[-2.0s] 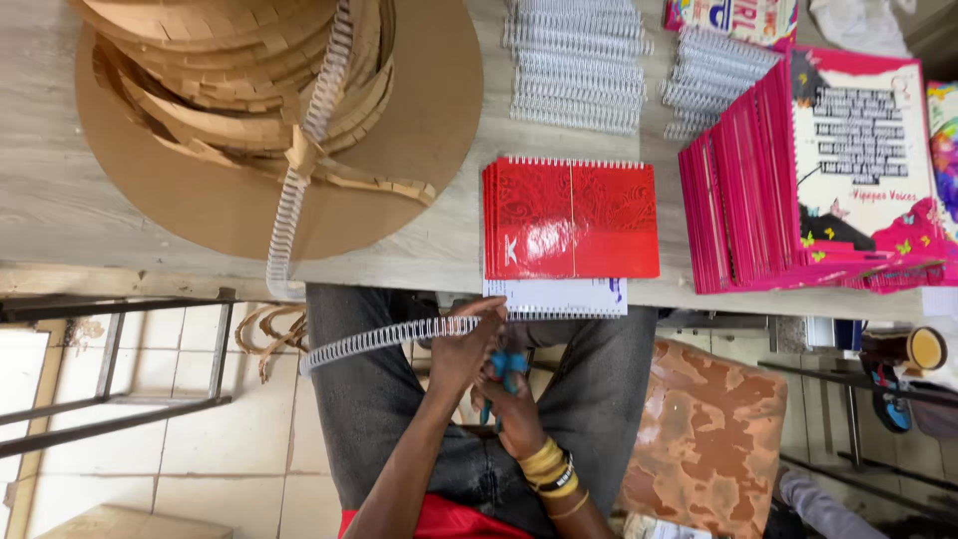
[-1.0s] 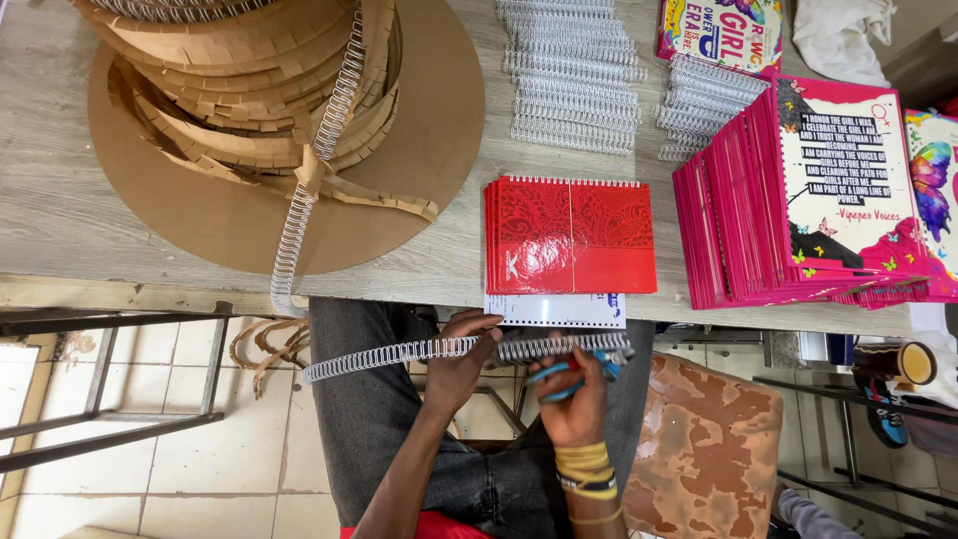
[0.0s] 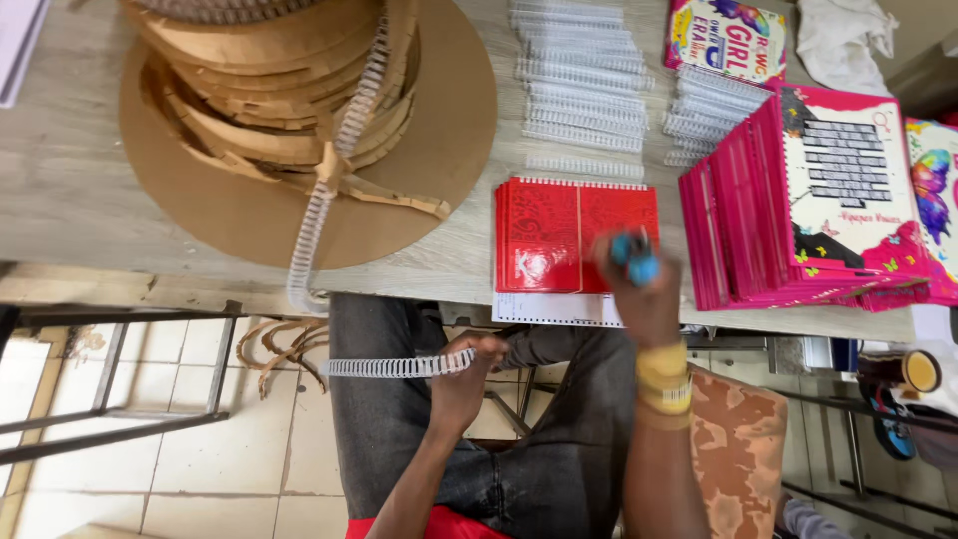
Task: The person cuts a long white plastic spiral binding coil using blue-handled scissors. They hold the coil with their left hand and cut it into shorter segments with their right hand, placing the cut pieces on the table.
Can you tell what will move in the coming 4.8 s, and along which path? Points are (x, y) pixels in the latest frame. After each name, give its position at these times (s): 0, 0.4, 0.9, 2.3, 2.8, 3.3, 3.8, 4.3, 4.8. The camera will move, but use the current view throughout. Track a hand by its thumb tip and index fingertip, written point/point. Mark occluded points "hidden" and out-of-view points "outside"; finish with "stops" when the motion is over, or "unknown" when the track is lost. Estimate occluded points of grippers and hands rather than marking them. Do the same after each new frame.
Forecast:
blue-handled cutters: (633, 258) (574, 400) (614, 373) (621, 362) (507, 387) (504, 370) stops
long white binding coil: (398, 367) (427, 384) (461, 370) (427, 348) (401, 339) (396, 338) (392, 341) (392, 341) (402, 351)
left hand: (492, 341)/(504, 350) (545, 366)/(573, 365) (451, 354)/(464, 362) (483, 325)/(482, 318) (483, 315)/(491, 319) (487, 317)/(494, 320) (487, 317)/(493, 322) (485, 317)/(492, 321) (517, 330)/(512, 319)
right hand: (593, 249)/(592, 254) (542, 402)/(544, 375) (589, 361)/(590, 369) (613, 346)/(611, 347) (498, 408)/(499, 396) (492, 390)/(501, 385) (495, 395)/(496, 377) (495, 380)/(507, 362) (484, 383)/(482, 391)

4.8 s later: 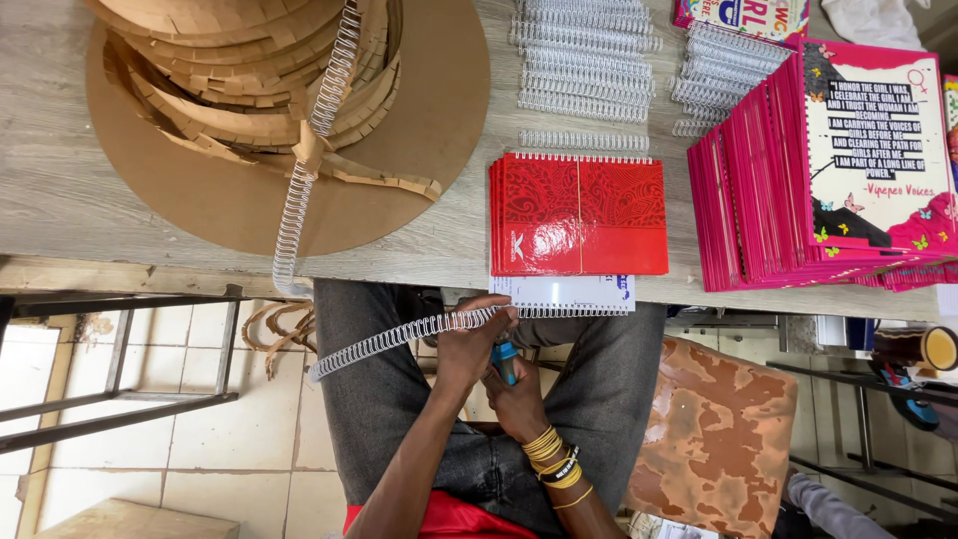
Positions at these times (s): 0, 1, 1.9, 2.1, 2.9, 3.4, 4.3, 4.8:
blue-handled cutters: (504, 356) (574, 342) (622, 125) (592, 123) (546, 351) (642, 345) (626, 338) (499, 367)
long white binding coil: (398, 335) (393, 336) (392, 333) (387, 332) (398, 367) (445, 335) (409, 337) (397, 332)
short white coil segment: (572, 311) (562, 313) (569, 137) (568, 138) (545, 131) stops
left hand: (516, 312)/(511, 300) (504, 321)/(510, 307) (482, 314)/(493, 296) (478, 311)/(488, 299) (508, 338)/(525, 329) (424, 330)/(448, 322) (485, 306)/(482, 298) (486, 297)/(488, 305)
right hand: (485, 364)/(482, 373) (575, 312)/(561, 323) (632, 155)/(626, 117) (601, 147)/(602, 132) (517, 363)/(522, 365) (633, 326)/(623, 325) (618, 322)/(608, 325) (492, 393)/(499, 381)

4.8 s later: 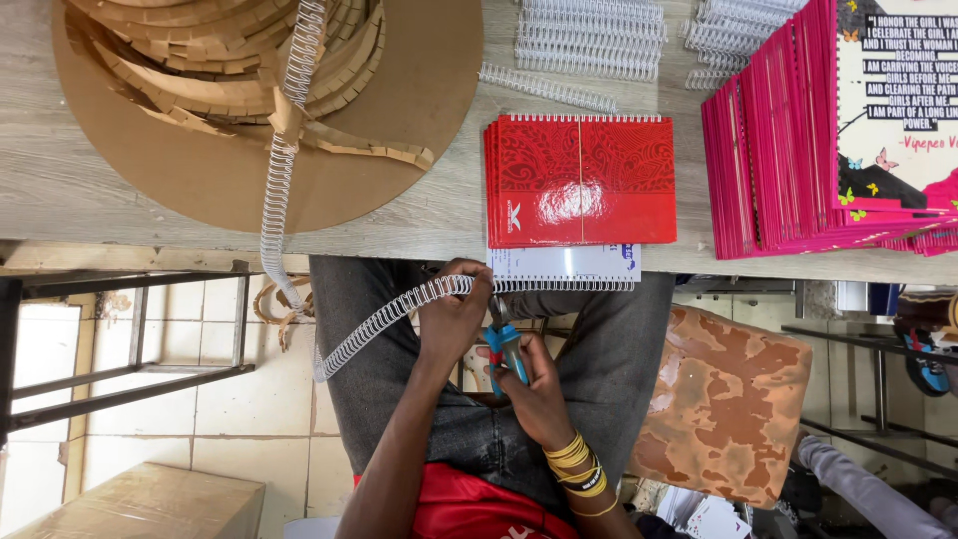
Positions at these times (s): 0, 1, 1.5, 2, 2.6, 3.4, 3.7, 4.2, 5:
blue-handled cutters: (501, 341) (504, 333) (533, 349) (593, 313) (633, 339) (561, 85) (586, 65) (566, 69) (699, 297)
long white binding coil: (395, 308) (416, 312) (400, 310) (391, 310) (381, 315) (388, 315) (393, 314) (393, 315) (397, 303)
short white coil segment: (546, 90) (546, 90) (546, 90) (546, 90) (546, 90) (546, 90) (538, 71) (549, 52) (575, 59)
short white coil segment: hidden (584, 282) (578, 281) (569, 286) (610, 314) (545, 102) (556, 85) (558, 85) (581, 81)
left hand: (486, 271)/(488, 279) (521, 291)/(519, 283) (508, 276)/(510, 266) (493, 289)/(501, 270) (470, 296)/(484, 276) (475, 288)/(487, 285) (481, 290)/(494, 286) (479, 289)/(492, 289) (500, 275)/(512, 291)
right hand: (495, 367)/(501, 355) (485, 341)/(481, 348) (506, 340)/(515, 347) (574, 294)/(574, 295) (620, 314)/(607, 303) (576, 104)/(580, 88) (602, 89)/(609, 72) (579, 93)/(589, 56) (649, 281)/(682, 264)

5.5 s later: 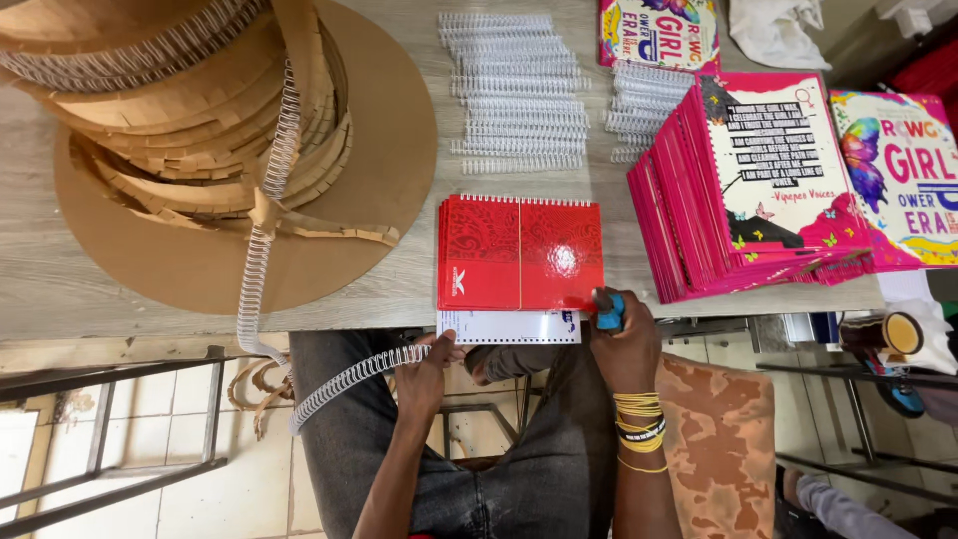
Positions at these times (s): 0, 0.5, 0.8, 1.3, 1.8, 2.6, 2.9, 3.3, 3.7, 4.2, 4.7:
blue-handled cutters: (608, 310) (612, 318) (620, 312) (626, 309) (535, 409) (599, 352) (599, 355) (611, 376) (597, 366) stops
long white binding coil: (359, 371) (355, 374) (359, 377) (349, 378) (382, 421) (398, 368) (399, 372) (429, 397) (414, 378) stops
left hand: (450, 337)/(463, 352) (453, 334)/(463, 353) (455, 336)/(464, 351) (453, 341)/(460, 352) (489, 382)/(527, 370) (456, 359)/(469, 373) (454, 372)/(467, 383) (388, 394)/(404, 387) (405, 386)/(405, 372) (411, 364)/(407, 353) (419, 361)/(419, 354)
right hand: (591, 309)/(603, 300) (575, 326)/(592, 309) (588, 314)/(600, 309) (591, 308)/(606, 306) (501, 414)/(502, 380) (574, 336)/(567, 346) (578, 341)/(572, 346) (591, 361)/(591, 358) (579, 351)/(585, 354) stops

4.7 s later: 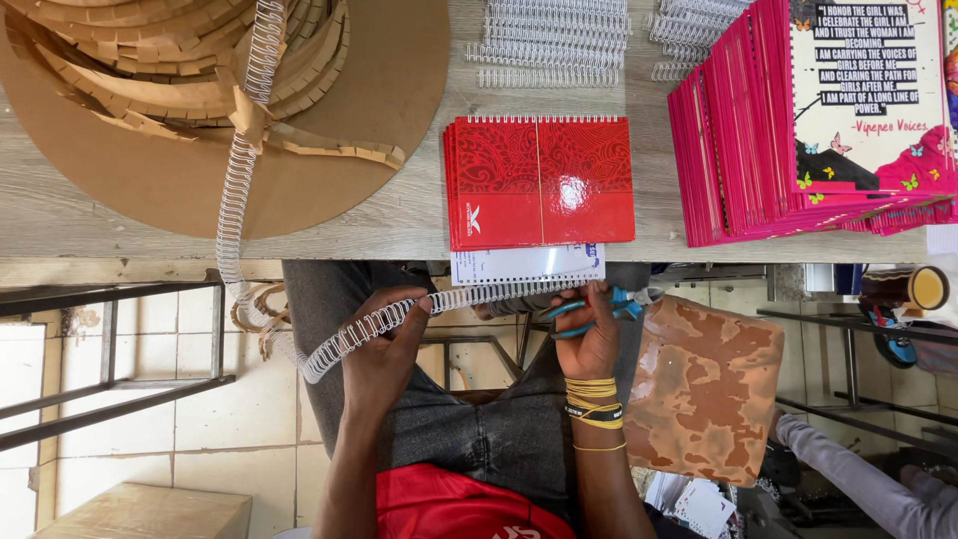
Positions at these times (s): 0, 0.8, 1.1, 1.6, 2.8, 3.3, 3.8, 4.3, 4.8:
blue-handled cutters: (611, 304) (612, 307) (609, 305) (612, 307) (612, 306) (606, 312) (606, 320) (484, 340) (472, 335)
long white binding coil: (412, 307) (412, 355) (415, 327) (408, 316) (397, 321) (395, 323) (385, 306) (366, 306) (359, 308)
left hand: (425, 295)/(425, 287) (432, 330)/(434, 324) (425, 328)/(428, 319) (423, 316)/(423, 306) (457, 281)/(457, 275) (458, 279)/(460, 276) (453, 280)/(460, 277) stops
right hand: (596, 287)/(596, 286) (592, 289)/(595, 285) (585, 295)/(594, 290) (596, 288)/(603, 288) (591, 289)/(597, 294) (596, 292)/(590, 296) (592, 306)/(589, 304) (481, 374)/(484, 358) (470, 365)/(470, 351)

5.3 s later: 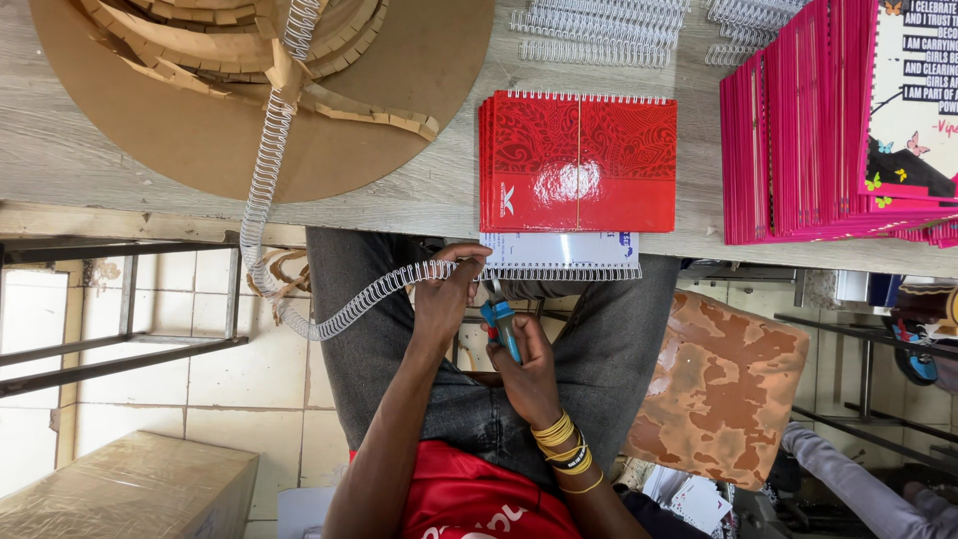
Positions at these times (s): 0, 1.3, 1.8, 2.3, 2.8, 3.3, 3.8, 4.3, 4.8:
blue-handled cutters: (498, 316) (495, 322) (573, 313) (609, 332) (607, 62) (596, 36) (562, 336) (631, 315) (636, 294)
long white binding coil: (383, 284) (406, 291) (398, 301) (393, 295) (395, 298) (381, 317) (426, 343) (457, 325) (441, 293)
short white coil segment: hidden (578, 273) (574, 270) (595, 306) (563, 54) (567, 41) (597, 50) stops
left hand: (476, 262)/(490, 255) (523, 274)/(518, 263) (512, 274)/(513, 260) (493, 263)/(489, 252) (490, 267)/(499, 266) (445, 267)/(476, 282) (474, 321)/(534, 287) (449, 311)/(476, 314) (435, 316)/(433, 300)
right hand: (493, 342)/(496, 331) (478, 327)/(476, 343) (566, 288)/(555, 288) (596, 306)/(592, 303) (620, 85)/(616, 66) (599, 56)/(612, 44) (528, 352)/(523, 331) (608, 304)/(608, 309) (615, 281)/(607, 279)

